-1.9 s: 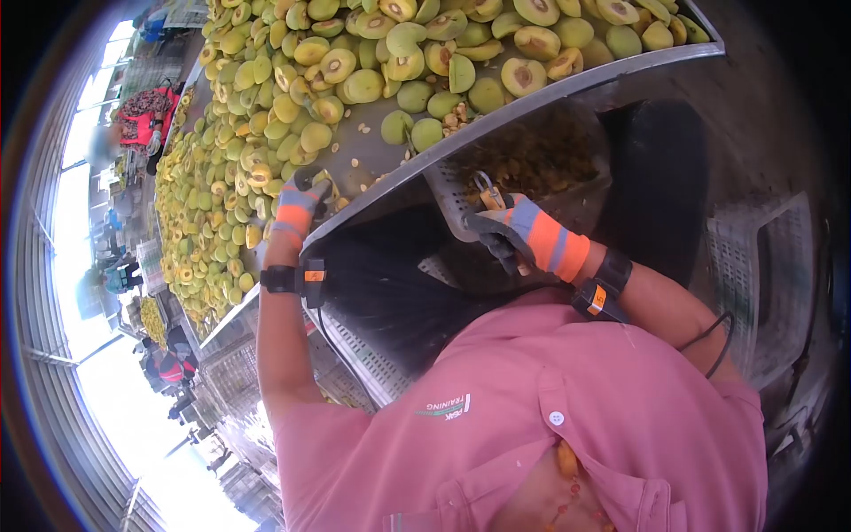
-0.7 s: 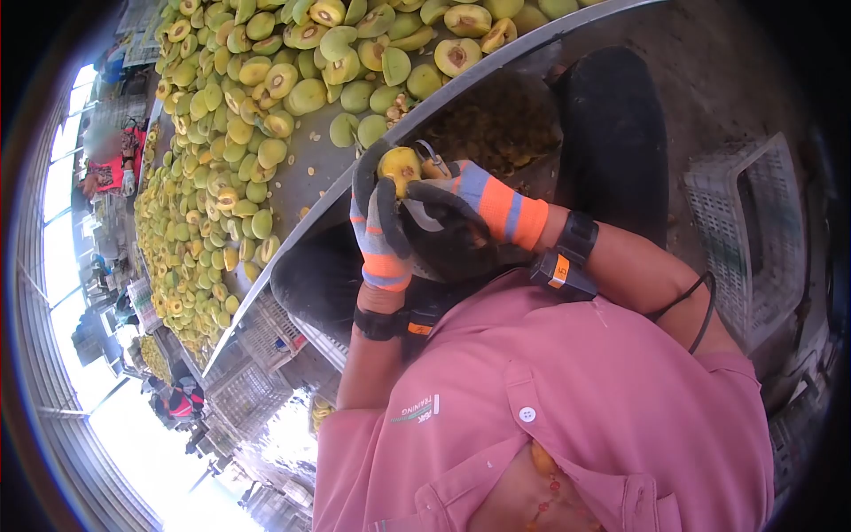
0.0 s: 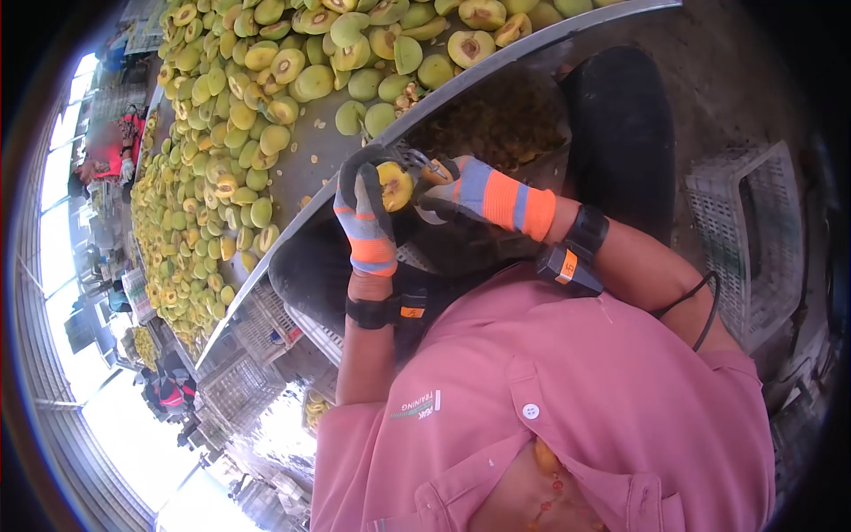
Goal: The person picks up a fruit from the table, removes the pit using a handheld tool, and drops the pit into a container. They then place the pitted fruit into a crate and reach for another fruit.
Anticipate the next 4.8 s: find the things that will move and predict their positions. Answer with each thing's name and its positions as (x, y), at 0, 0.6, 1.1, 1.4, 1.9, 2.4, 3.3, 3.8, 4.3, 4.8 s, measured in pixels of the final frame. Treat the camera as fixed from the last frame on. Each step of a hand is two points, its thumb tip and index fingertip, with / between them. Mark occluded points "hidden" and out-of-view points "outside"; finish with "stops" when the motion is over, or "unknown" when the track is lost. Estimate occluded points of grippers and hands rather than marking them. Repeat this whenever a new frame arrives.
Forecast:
wooden-handled pitting tool: (435, 172) (436, 180) (436, 192) (439, 192) (444, 201) (449, 231) (444, 177) (447, 169) (440, 174) (419, 168)
yellow peach half: (392, 186) (403, 183) (411, 197) (418, 196) (416, 206) (414, 219) hidden hidden hidden hidden
yellow-brown peach half: hidden hidden hidden hidden hidden hidden hidden hidden (262, 166) (377, 156)
left hand: (394, 177)/(378, 158) (389, 174)/(396, 159) (406, 184)/(406, 168) (401, 174)/(409, 165) (419, 180)/(426, 166) (442, 211)/(448, 201) (284, 306)/(284, 304) (221, 188)/(206, 179) (269, 164)/(256, 154) (380, 170)/(374, 136)
right hand: (420, 200)/(424, 199) (426, 209)/(439, 207) (428, 229)/(437, 227) (428, 221)/(437, 227) (433, 224)/(444, 219) (447, 237)/(451, 262) (427, 192)/(443, 203) (428, 182)/(447, 196) (424, 200)/(433, 206) (403, 193)/(400, 187)

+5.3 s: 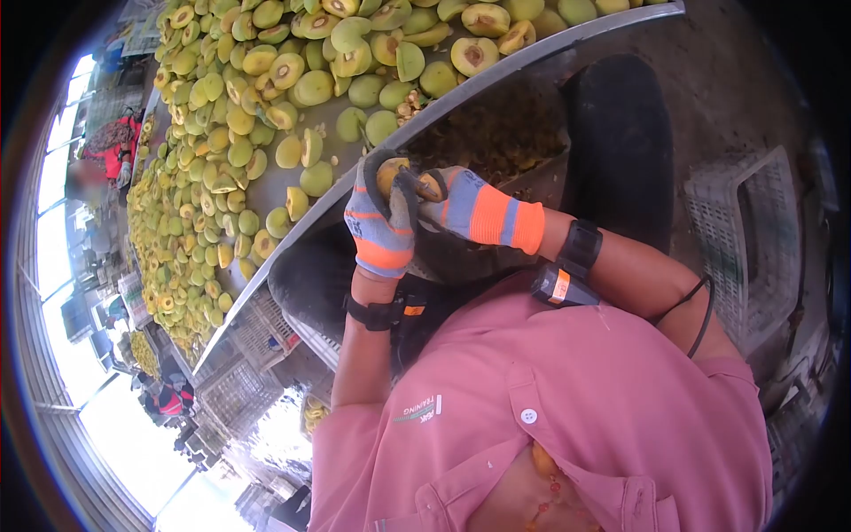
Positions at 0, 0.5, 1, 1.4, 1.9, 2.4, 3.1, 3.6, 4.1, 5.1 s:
wooden-handled pitting tool: (428, 186) (440, 205) (447, 210) (444, 203) (444, 210) (450, 239) (443, 223) (442, 233) (443, 232) (459, 175)
yellow-brown peach half: (394, 178) (399, 203) (409, 195) (408, 179) (415, 190) (424, 208) (425, 208) (425, 209) (428, 194) hidden
left hand: (396, 176)/(395, 156) (407, 185)/(409, 170) (418, 172)/(411, 172) (421, 160)/(419, 168) (438, 172)/(438, 172) (414, 205)/(424, 185) (417, 188)/(425, 181) (395, 189)/(431, 183) (406, 184)/(431, 170) (286, 197)/(279, 192)
right hand: (420, 209)/(415, 208) (438, 227)/(440, 224) (441, 237)/(445, 229) (432, 232)/(436, 233) (457, 253)/(451, 251) (459, 277)/(441, 288) (452, 264)/(449, 260) (449, 253)/(452, 269) (459, 255)/(457, 267) (438, 187)/(441, 195)

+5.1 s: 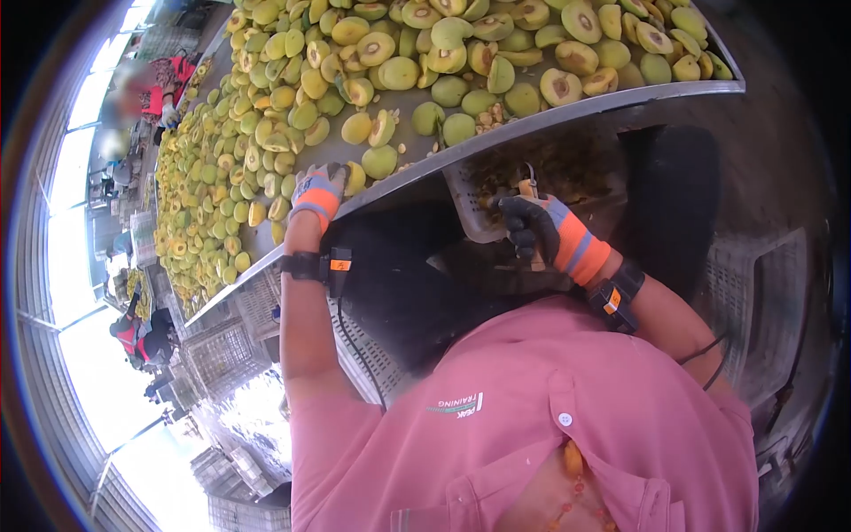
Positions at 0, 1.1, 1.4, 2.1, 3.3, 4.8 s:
wooden-handled pitting tool: (529, 193) (510, 189) (504, 196) (501, 210) (510, 216) hidden
yellow-green peach half: (351, 178) (478, 184) (488, 190) (498, 191) (316, 265) hidden
left hand: (344, 171)/(335, 164) (473, 176)/(462, 154) (485, 184)/(484, 161) (489, 185)/(495, 173) (317, 255)/(296, 243) (466, 226)/(464, 200)
right hand: (507, 198)/(508, 207) (490, 207)/(486, 206) (492, 217)/(491, 216) (490, 229)/(494, 230) (494, 237)/(500, 240) (529, 185)/(523, 194)

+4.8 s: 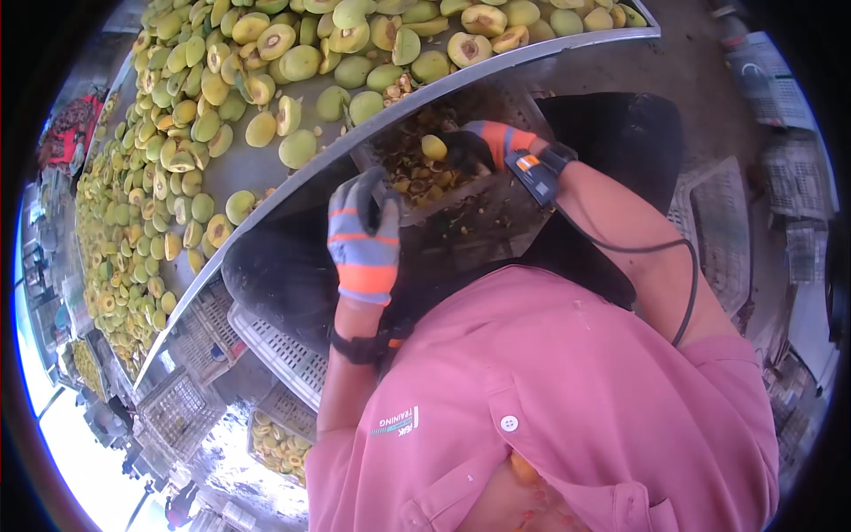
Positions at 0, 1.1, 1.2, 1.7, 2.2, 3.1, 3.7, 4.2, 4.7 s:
wooden-handled pitting tool: hidden (435, 173) (435, 172) (447, 160) (436, 174) (439, 158) (439, 165) (440, 165) hidden
small yellow peach piece: (433, 148) (425, 188) (427, 188) (398, 186) (419, 186) (414, 192) hidden hidden (548, 349)
left hand: (388, 201)/(382, 173) (434, 195)/(433, 186) (433, 196)/(438, 193) (405, 192)/(414, 185) (429, 192)/(433, 191) (422, 218)/(432, 187) (511, 431)/(536, 317) (522, 464)/(551, 360) (545, 407)/(530, 304)
right hand: (447, 152)/(442, 163) (441, 203)/(433, 161) (440, 204)/(432, 161) (450, 173)/(440, 147) (442, 182)/(426, 155) (446, 174)/(440, 148) (438, 182)/(435, 160) (440, 180)/(437, 164) (443, 186)/(437, 173)

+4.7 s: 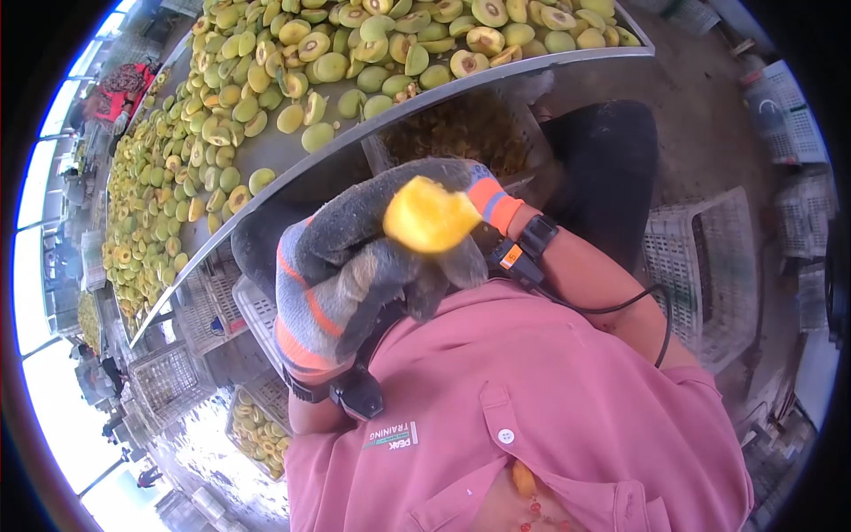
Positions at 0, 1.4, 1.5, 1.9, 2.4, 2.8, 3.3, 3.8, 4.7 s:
wooden-handled pitting tool: hidden hidden hidden (445, 168) (456, 156) (470, 143) (484, 128) hidden hidden
small yellow peach piece: (429, 215) (419, 175) (418, 157) (446, 163) (465, 167) hidden hidden hidden hidden
white plastic basket of pits: (459, 140) (459, 140) (459, 140) (459, 140) (459, 140) (459, 140) (459, 140) (460, 156) (456, 161)
left hand: (414, 258)/(425, 189) (360, 194)/(395, 168) (358, 172)/(397, 145) (415, 210)/(486, 213) (416, 163)/(440, 166) (398, 150)/(399, 136) (370, 180)/(376, 174) (420, 150)/(428, 147) (413, 143)/(420, 137)
right hand: (439, 185)/(436, 174) (450, 177)/(450, 168) (447, 179)/(447, 170) (440, 182)/(440, 172) (449, 167)/(452, 158) (455, 154)/(454, 142) (476, 138)/(481, 137) (501, 171)/(503, 172) (478, 135)/(478, 131)

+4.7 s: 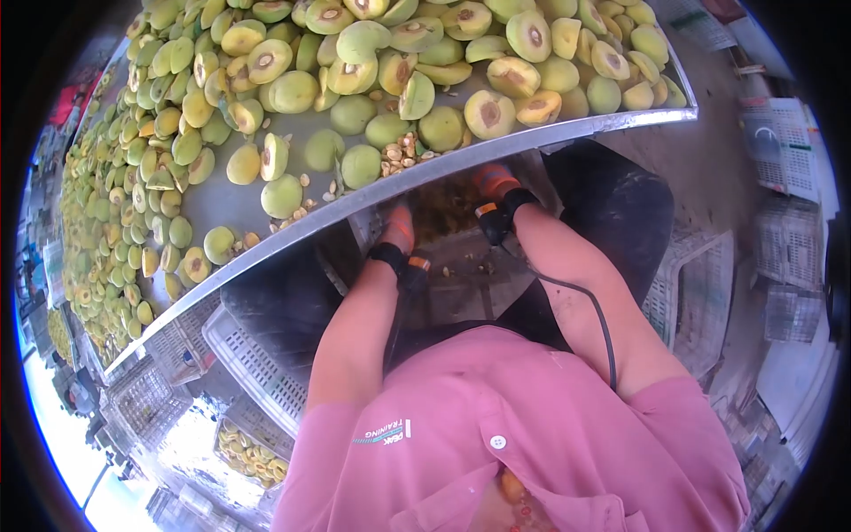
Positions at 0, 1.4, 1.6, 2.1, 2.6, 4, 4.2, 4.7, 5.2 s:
wooden-handled pitting tool: hidden hidden hidden (486, 225) (491, 319) (532, 225) (539, 225) (533, 233) (488, 265)
white plastic basket of pits: (445, 202) (476, 221) stops
pale green peach half: hidden hidden hidden hidden hidden hidden hidden (450, 197) (424, 268)
left hand: (396, 179)/(404, 167) (409, 297)/(415, 266) (430, 337)/(433, 302) (368, 329)/(368, 297) (431, 304)/(428, 284) (387, 94)/(353, 59) (377, 113)/(355, 74) (427, 226)/(457, 177) (398, 263)/(417, 211)
right hand: (470, 163)/(469, 155) (409, 301)/(394, 288) (431, 318)/(407, 306) (458, 263)/(461, 246) (467, 352)/(468, 347) (515, 239)/(507, 245) (519, 238)/(510, 243) (505, 267)/(491, 259) (467, 300)/(448, 281)

